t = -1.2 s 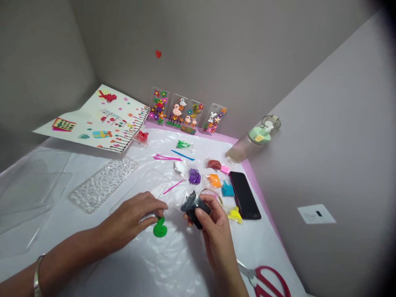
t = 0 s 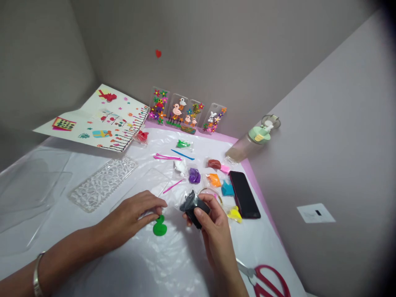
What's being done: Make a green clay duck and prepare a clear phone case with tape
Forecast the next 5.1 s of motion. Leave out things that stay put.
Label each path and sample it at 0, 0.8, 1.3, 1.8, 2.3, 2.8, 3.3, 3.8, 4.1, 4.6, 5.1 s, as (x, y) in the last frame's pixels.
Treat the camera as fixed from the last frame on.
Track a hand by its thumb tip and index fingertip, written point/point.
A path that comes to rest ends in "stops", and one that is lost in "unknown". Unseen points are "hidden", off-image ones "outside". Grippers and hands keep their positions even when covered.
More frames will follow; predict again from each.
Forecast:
black clay packet: (196, 209) (196, 208) (196, 209) (196, 209) (198, 225) (157, 267) (157, 262) stops
orange clay packet: (213, 179) (213, 179) (213, 179) (213, 179) (213, 179) (213, 179) (213, 179) (213, 179) (211, 180) (196, 196) (174, 213)
left hand: (159, 214)/(166, 210) (158, 211)/(166, 205) (158, 209)/(167, 204) (160, 211)/(167, 206) (153, 197)/(158, 199) (152, 197)/(160, 194) (153, 197)/(159, 192) (149, 195)/(156, 192) (149, 194)/(156, 192) (154, 199)/(159, 197) (156, 200)/(160, 198)
right hand: (195, 206)/(198, 200) (195, 206)/(197, 201) (195, 207)/(197, 201) (195, 207)/(197, 200) (197, 230)/(196, 213) (168, 256)/(164, 255) (160, 242)/(164, 222) (216, 183)/(207, 178) (215, 180)/(208, 178) (195, 193)/(192, 190) (171, 211)/(167, 199)

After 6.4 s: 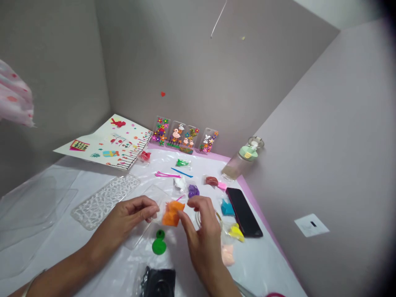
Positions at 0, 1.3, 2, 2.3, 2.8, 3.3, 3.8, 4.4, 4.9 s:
orange clay packet: (173, 214) (169, 218) (173, 224) (170, 227) (168, 231) (216, 197) (214, 196) (209, 196) (209, 196)
left hand: (161, 207)/(157, 218) (163, 220)/(157, 233) (163, 216)/(165, 220) (163, 221)/(166, 221) (163, 225)/(162, 231) (153, 196)/(157, 206) (162, 211)/(162, 210) (157, 209)/(163, 201) (160, 206)/(155, 212)
right hand: (181, 213)/(183, 211) (168, 223)/(169, 238) (174, 216)/(171, 216) (170, 220)/(168, 224) (168, 223)/(165, 223) (221, 191)/(220, 189) (217, 190)/(215, 188) (189, 206)/(183, 206) (182, 213)/(175, 214)

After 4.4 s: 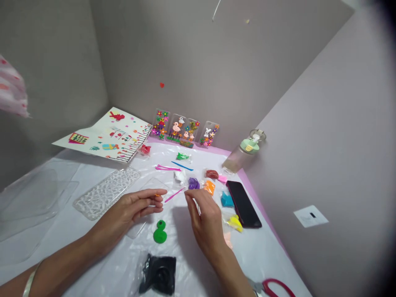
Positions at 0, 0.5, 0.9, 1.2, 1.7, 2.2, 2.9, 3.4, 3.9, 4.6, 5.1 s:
green clay duck: (160, 233) (160, 233) (160, 233) (160, 233) (160, 233) (160, 233) (160, 233) (160, 233) (159, 231) (157, 231) (166, 219)
left hand: (157, 199)/(163, 192) (160, 196)/(155, 203) (153, 187)/(141, 211) (158, 195)/(157, 199) (152, 187)/(143, 208) (156, 195)/(148, 200) (157, 195)/(158, 194) (158, 196)/(157, 194) (156, 194)/(156, 190) (156, 194)/(156, 194) (158, 200)/(155, 202)
right hand: (189, 197)/(183, 197) (182, 203)/(175, 205) (181, 204)/(174, 205) (181, 204)/(173, 205) (181, 204)/(174, 205) (180, 205)/(174, 206) (181, 205)/(175, 205) (179, 205)/(173, 206) (158, 241)/(167, 226) (160, 240)/(154, 228) (166, 222)/(167, 213)

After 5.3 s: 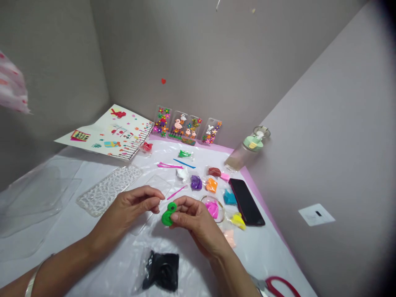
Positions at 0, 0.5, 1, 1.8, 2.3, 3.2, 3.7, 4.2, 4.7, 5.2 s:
tiny orange clay piece: (163, 199) (164, 202) (165, 203) (165, 204) (166, 202) (164, 206) stops
left hand: (162, 199)/(161, 203) (165, 202)/(165, 204) (164, 203)/(167, 205) (165, 204)/(168, 206) (162, 203)/(164, 201) (159, 208)/(165, 208) stops
right hand: (168, 217)/(171, 208) (167, 213)/(171, 206) (165, 217)/(171, 208) (167, 210)/(167, 207) (171, 208)/(170, 206) (168, 211)/(168, 208) stops

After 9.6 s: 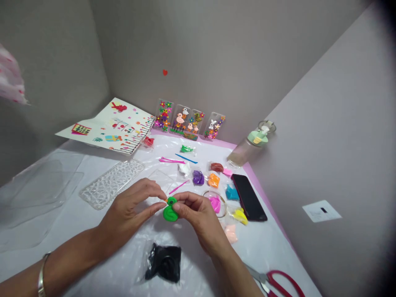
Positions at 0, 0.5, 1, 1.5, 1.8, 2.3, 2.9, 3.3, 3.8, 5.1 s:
right hand: (170, 206)/(171, 202) (171, 206)/(171, 201) (172, 205)/(172, 200) (170, 206)/(168, 202) (170, 205)/(168, 202) (169, 206)/(167, 201) (172, 205)/(171, 202) (171, 205)/(169, 203) (171, 205)/(169, 202) (175, 197)/(172, 192)

